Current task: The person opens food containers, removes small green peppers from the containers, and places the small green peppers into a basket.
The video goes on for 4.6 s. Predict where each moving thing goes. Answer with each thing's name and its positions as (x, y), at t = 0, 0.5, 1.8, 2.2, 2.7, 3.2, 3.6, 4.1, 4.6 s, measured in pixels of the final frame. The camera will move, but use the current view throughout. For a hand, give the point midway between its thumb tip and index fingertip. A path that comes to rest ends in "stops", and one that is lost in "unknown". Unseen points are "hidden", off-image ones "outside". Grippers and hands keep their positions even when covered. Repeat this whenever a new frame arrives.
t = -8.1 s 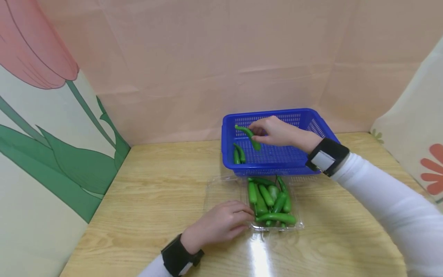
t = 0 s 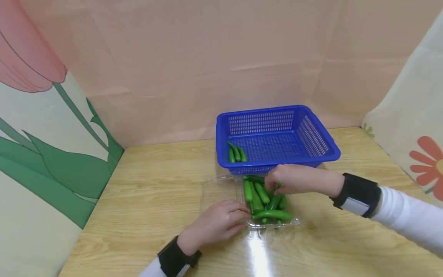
small green pepper: (275, 201) (275, 201) (275, 201) (275, 203) (275, 205) (275, 202) (276, 199) (274, 192) (271, 185)
right hand: (285, 195) (288, 199) (291, 203) (289, 204) (289, 207) (291, 201) (294, 196) (296, 190) (289, 185)

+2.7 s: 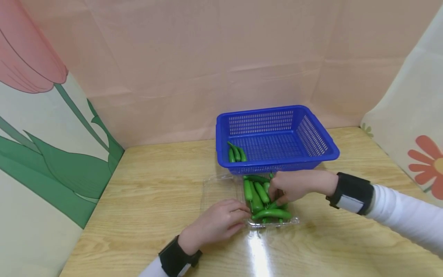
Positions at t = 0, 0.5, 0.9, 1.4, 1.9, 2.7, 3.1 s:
small green pepper: (275, 204) (275, 202) (275, 198) (274, 191) (270, 185) (256, 157) (252, 146)
right hand: (288, 206) (291, 201) (294, 195) (295, 190) (289, 184) (272, 160) (266, 148)

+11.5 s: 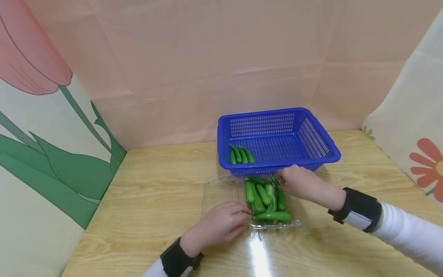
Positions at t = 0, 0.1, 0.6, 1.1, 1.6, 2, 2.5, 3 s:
small green pepper: (281, 193) (281, 193) (281, 195) (281, 196) (280, 196) (277, 194) (272, 170) (262, 140)
right hand: (292, 183) (292, 185) (289, 189) (287, 189) (286, 189) (282, 187) (279, 164) (271, 135)

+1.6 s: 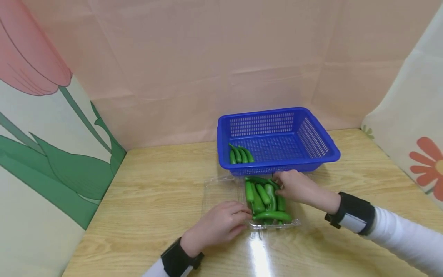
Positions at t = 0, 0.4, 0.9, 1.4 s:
small green pepper: (280, 195) (277, 193) (272, 169) (262, 139)
right hand: (286, 188) (282, 187) (279, 164) (271, 134)

